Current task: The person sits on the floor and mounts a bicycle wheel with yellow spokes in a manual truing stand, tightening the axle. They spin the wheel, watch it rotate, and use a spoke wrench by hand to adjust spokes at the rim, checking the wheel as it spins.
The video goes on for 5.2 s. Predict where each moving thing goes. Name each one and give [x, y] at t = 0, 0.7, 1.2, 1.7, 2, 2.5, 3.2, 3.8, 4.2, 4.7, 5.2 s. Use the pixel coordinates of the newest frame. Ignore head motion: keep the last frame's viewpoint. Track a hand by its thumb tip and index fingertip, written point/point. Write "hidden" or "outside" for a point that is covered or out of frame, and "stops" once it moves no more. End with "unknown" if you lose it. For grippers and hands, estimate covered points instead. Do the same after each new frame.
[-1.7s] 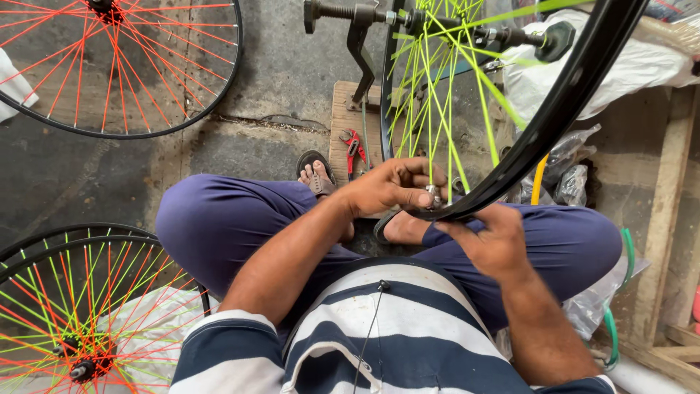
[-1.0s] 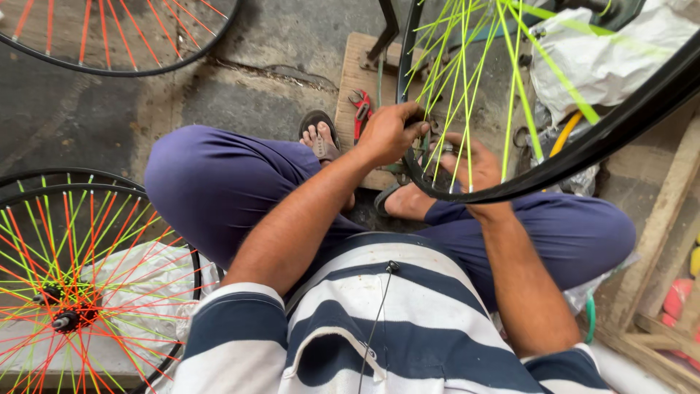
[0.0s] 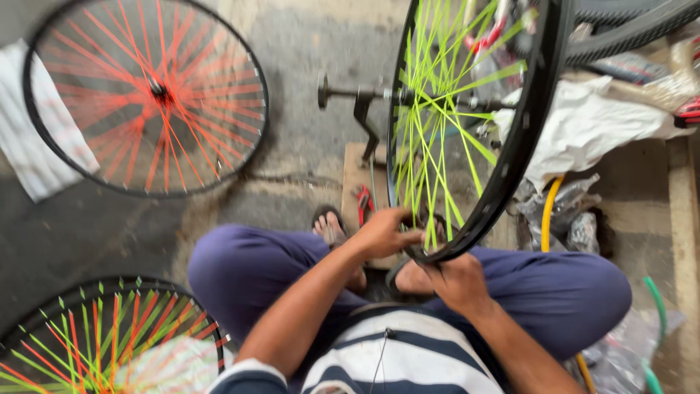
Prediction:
black bicycle wheel with yellow spokes: [470, 104] [436, 93] [446, 118] [452, 190] [456, 192] [460, 190] [463, 184] [466, 180] [465, 182] [477, 174] [489, 163]
left hand: [425, 238]/[422, 218] [406, 212]/[395, 210] [454, 249]/[447, 217] [406, 276]/[407, 256] [406, 278]/[408, 257] [418, 277]/[420, 256] [405, 274]/[403, 260] [409, 276]/[410, 257] [408, 276]/[411, 256] [417, 231]/[416, 219] [415, 202]/[413, 196]
right hand: [421, 259]/[427, 254] [405, 228]/[404, 212] [426, 214]/[425, 206] [441, 213]/[442, 202] [441, 216]/[442, 202] [451, 211]/[447, 199] [417, 230]/[415, 229] [420, 227]/[416, 234] [421, 223]/[417, 233] [435, 216]/[434, 209] [421, 223]/[416, 212]

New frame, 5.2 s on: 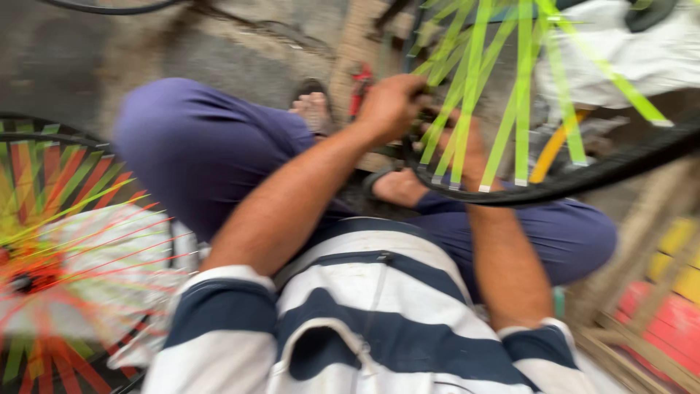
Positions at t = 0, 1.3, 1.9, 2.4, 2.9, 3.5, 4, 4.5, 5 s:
black bicycle wheel with yellow spokes: [536, 71] [522, 85] [519, 86] [518, 88] [516, 86] [524, 81] [547, 30] [549, 59] [550, 46]
small round metal spoke wrench: hidden [422, 120] [422, 123] [421, 124] [424, 124] hidden hidden [443, 169] [443, 164]
left hand: [426, 99]/[425, 90] [430, 103]/[425, 96] [429, 106]/[425, 99] [428, 106]/[424, 100] [430, 108]/[425, 102] [424, 124]/[416, 108] [441, 154]/[429, 135] [444, 162]/[456, 151] [442, 165]/[458, 153]
right hand: [424, 127]/[421, 111] [423, 128]/[424, 116] [425, 127]/[424, 115] [420, 131]/[428, 117] [421, 134]/[428, 122] [413, 161]/[422, 146] [425, 179]/[433, 173] [443, 189]/[452, 179] [443, 189]/[455, 178]

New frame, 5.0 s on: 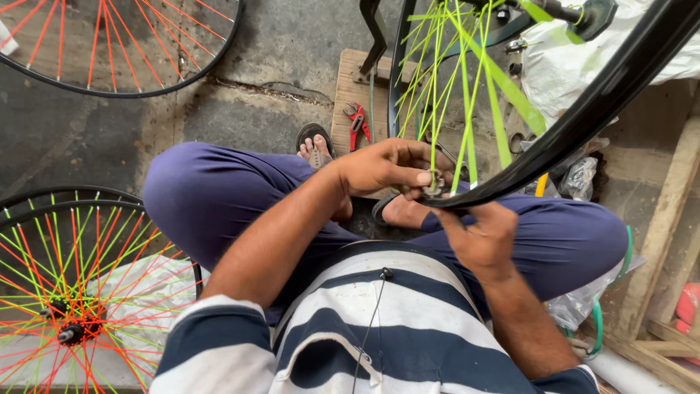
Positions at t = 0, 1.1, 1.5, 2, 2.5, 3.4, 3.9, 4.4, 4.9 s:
black bicycle wheel with yellow spokes: [509, 66] [494, 90] [498, 74] [505, 39] [511, 43] [495, 90] [506, 33] outside [474, 1]
small round metal spoke wrench: [434, 183] [418, 168] [423, 171] [429, 176] [436, 181] [420, 168] [416, 180] hidden hidden
left hand: [432, 183]/[447, 171] [427, 180]/[415, 163] [430, 165]/[410, 151] [431, 180]/[424, 154] [424, 187]/[445, 174] [424, 181]/[422, 163] [418, 182]/[428, 159] [383, 157]/[384, 134] [472, 168]/[464, 142]
right hand: [438, 206]/[448, 193] [437, 206]/[453, 198] [418, 199]/[425, 191] [422, 202]/[427, 193] [442, 207]/[446, 200] [436, 206]/[444, 203] [434, 207]/[434, 192] [391, 157]/[393, 152] [407, 149]/[420, 133]

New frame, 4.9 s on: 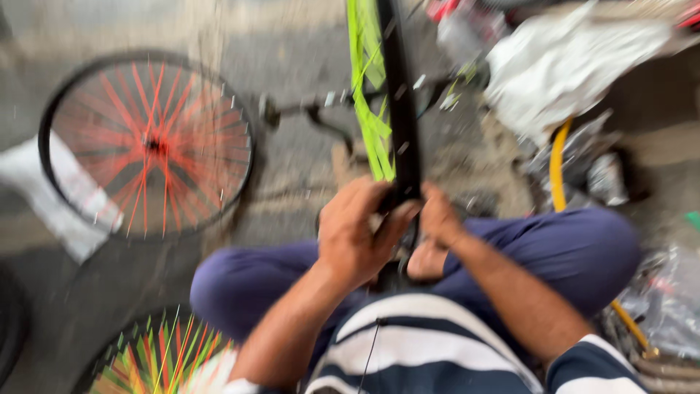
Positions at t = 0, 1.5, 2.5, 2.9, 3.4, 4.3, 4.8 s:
black bicycle wheel with yellow spokes: [388, 93] [434, 158] [451, 144] stops
left hand: [407, 218]/[390, 200] [389, 209]/[385, 201] [403, 193]/[400, 188] [402, 193]/[400, 187] [399, 184]/[395, 179] [407, 191]/[404, 185] [415, 210]/[411, 194]
right hand: [402, 208]/[410, 191] [419, 216]/[415, 196] [412, 212]/[404, 203] [404, 223]/[402, 198] [400, 219]/[399, 204] [408, 209]/[407, 196] [418, 217]/[417, 199]

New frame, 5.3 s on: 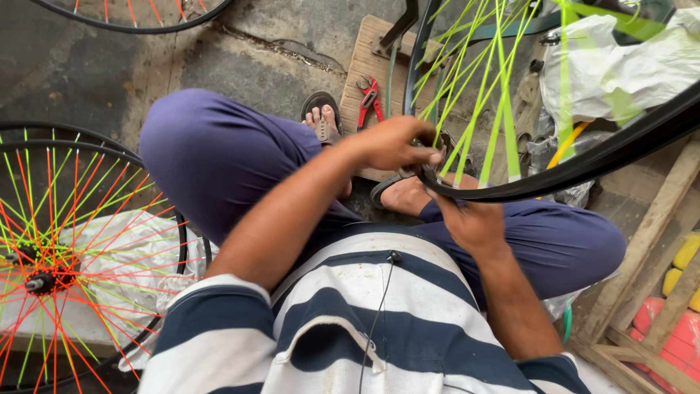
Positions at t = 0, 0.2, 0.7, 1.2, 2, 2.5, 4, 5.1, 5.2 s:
black bicycle wheel with yellow spokes: [530, 71] [530, 73] [538, 81] [525, 79] [515, 98] [531, 88] [516, 96] [519, 90] [521, 86]
small round metal spoke wrench: [433, 156] [442, 168] [451, 173] [439, 159] [424, 144] hidden [431, 139] hidden hidden
left hand: [442, 165]/[439, 147] [440, 170]/[446, 162] [442, 174]/[466, 157] [441, 121]/[427, 111] [438, 114]/[430, 100] [435, 101]/[428, 89] [443, 94]/[427, 87] [454, 119]/[431, 74] [453, 121]/[432, 76]
right hand: [431, 189]/[436, 179] [448, 195]/[456, 188] [456, 204]/[466, 194] [418, 150]/[417, 126] [416, 148]/[424, 124] [411, 143]/[413, 123] [426, 141]/[428, 124] [416, 135]/[436, 128] [417, 137]/[435, 130]

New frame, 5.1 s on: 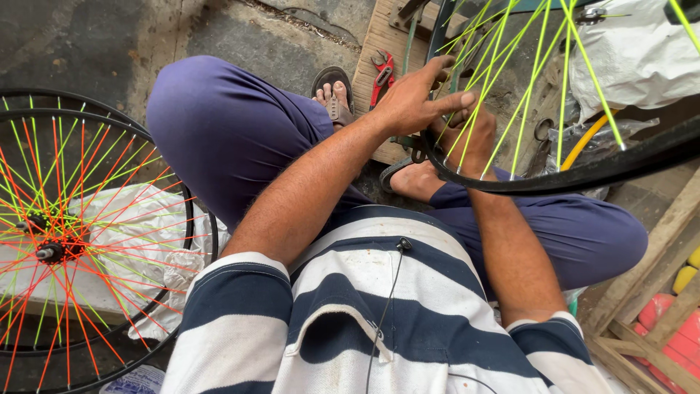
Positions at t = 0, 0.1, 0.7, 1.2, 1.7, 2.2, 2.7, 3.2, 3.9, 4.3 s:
black bicycle wheel with yellow spokes: [547, 71] [550, 66] [548, 66] [549, 67] [550, 63] [568, 34] [584, 29] [573, 45] [564, 58] [567, 47]
small round metal spoke wrench: hidden hidden hidden hidden hidden hidden [466, 155] [443, 138] hidden hidden
left hand: [474, 100]/[453, 51] [473, 102]/[452, 53] [479, 111]/[451, 62] [452, 95]/[454, 81] [450, 99]/[451, 87] [449, 119]/[439, 96] [473, 157]/[474, 153] [457, 92]/[439, 94] [454, 102]/[459, 87] [448, 135]/[443, 109]
right hand: [431, 116]/[453, 109] [432, 119]/[452, 111] [436, 143]/[440, 121] [457, 121]/[456, 105] [436, 122]/[443, 111] [423, 158]/[435, 147] [470, 186]/[479, 177] [444, 147]/[451, 128] [444, 123]/[451, 103] [439, 159]/[449, 152]

